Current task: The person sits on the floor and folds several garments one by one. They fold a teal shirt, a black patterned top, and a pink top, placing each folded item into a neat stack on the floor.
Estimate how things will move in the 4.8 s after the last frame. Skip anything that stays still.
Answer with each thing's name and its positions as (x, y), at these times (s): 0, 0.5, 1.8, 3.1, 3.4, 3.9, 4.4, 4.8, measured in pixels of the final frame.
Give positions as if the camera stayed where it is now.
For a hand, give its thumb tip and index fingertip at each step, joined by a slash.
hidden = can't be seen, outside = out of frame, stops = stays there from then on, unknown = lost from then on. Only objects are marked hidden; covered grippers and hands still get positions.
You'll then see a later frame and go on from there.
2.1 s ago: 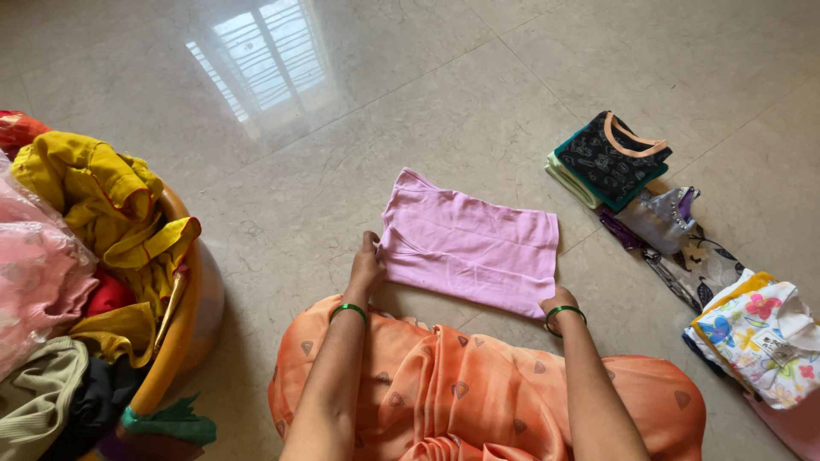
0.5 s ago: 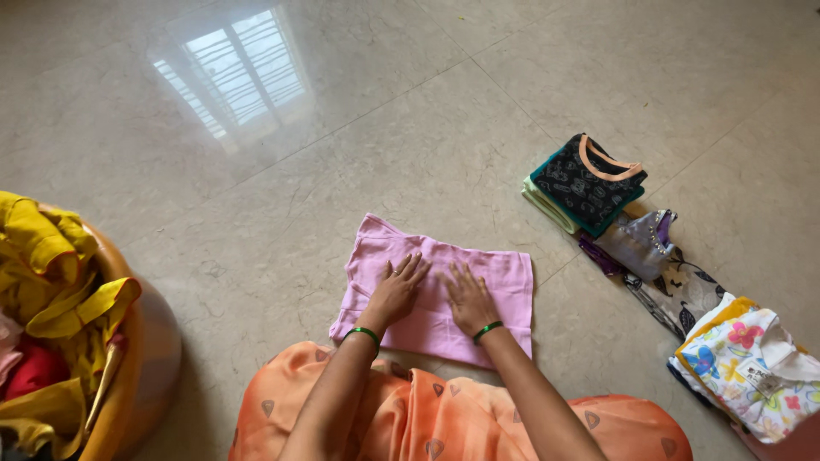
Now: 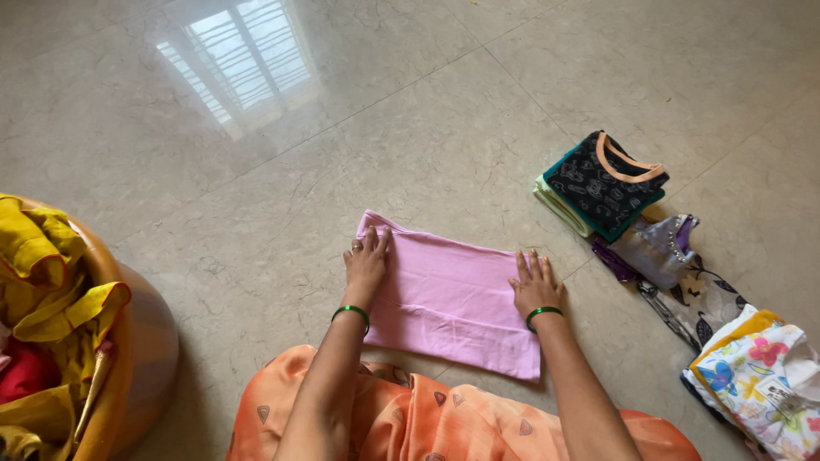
pink top: (446, 297) (450, 311) (439, 337) (438, 332) (438, 333) (421, 330) (430, 332) (416, 328)
left hand: (387, 255)/(388, 231) (377, 239)/(384, 225) (416, 347)/(424, 316) (461, 378)/(467, 339) (472, 384)/(492, 351) (474, 330)/(489, 327) (450, 367)/(466, 333) (461, 340)/(468, 326)
right hand: (512, 282)/(520, 254) (533, 283)/(520, 260) (466, 370)/(470, 330) (514, 337)/(525, 332) (517, 339)/(534, 330) (483, 343)/(494, 330) (514, 340)/(518, 327) (472, 343)/(474, 324)

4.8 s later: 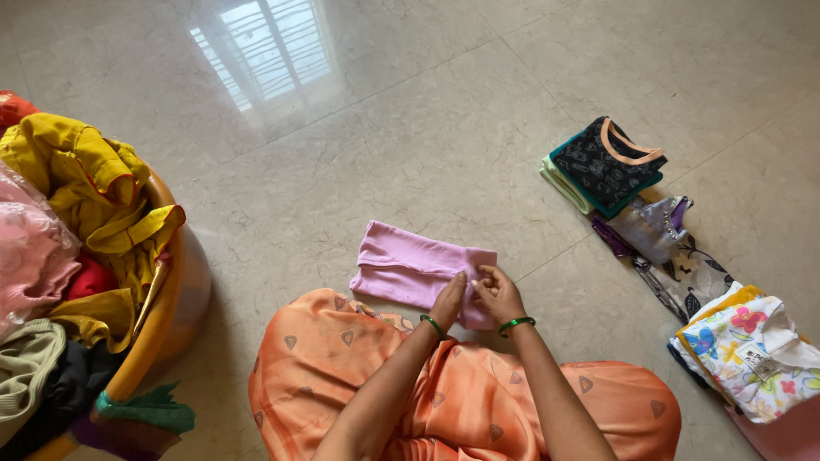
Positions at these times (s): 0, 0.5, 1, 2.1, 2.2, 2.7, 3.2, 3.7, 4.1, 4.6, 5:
pink top: (427, 271) (420, 269) (421, 274) (434, 270) (435, 270) (443, 267) (448, 265) (447, 264) (443, 267) (452, 271) (446, 266)
left hand: (466, 282)/(472, 274) (445, 280)/(443, 265) (457, 283)/(453, 269) (462, 293)/(466, 272) (450, 295)/(459, 267) (450, 302)/(451, 265) (458, 300)/(454, 263) (456, 300)/(453, 264) (439, 287)/(432, 256) (477, 293)/(466, 264) (457, 260)/(468, 259)
right hand: (475, 284)/(477, 270) (492, 281)/(492, 269) (481, 286)/(489, 274) (472, 280)/(493, 254) (469, 281)/(491, 252) (479, 274)/(501, 247) (474, 266)/(499, 240) (473, 264)/(499, 238) (525, 256)/(540, 249) (508, 278)/(522, 277) (467, 273)/(482, 257)

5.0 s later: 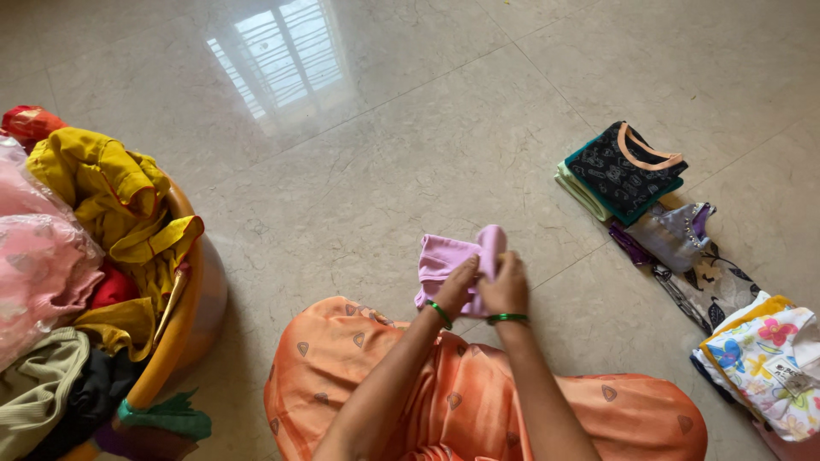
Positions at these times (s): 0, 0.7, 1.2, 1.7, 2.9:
pink top: (461, 269) (445, 270) (443, 269) stops
left hand: (472, 262)/(483, 262) (423, 260)/(424, 254) (422, 255)/(418, 254) (423, 247)/(415, 236) (435, 270)/(434, 247)
right hand: (482, 276)/(498, 260) (460, 295)/(467, 269) (448, 305)/(441, 284) (446, 308)/(442, 300) (415, 325)/(416, 289)

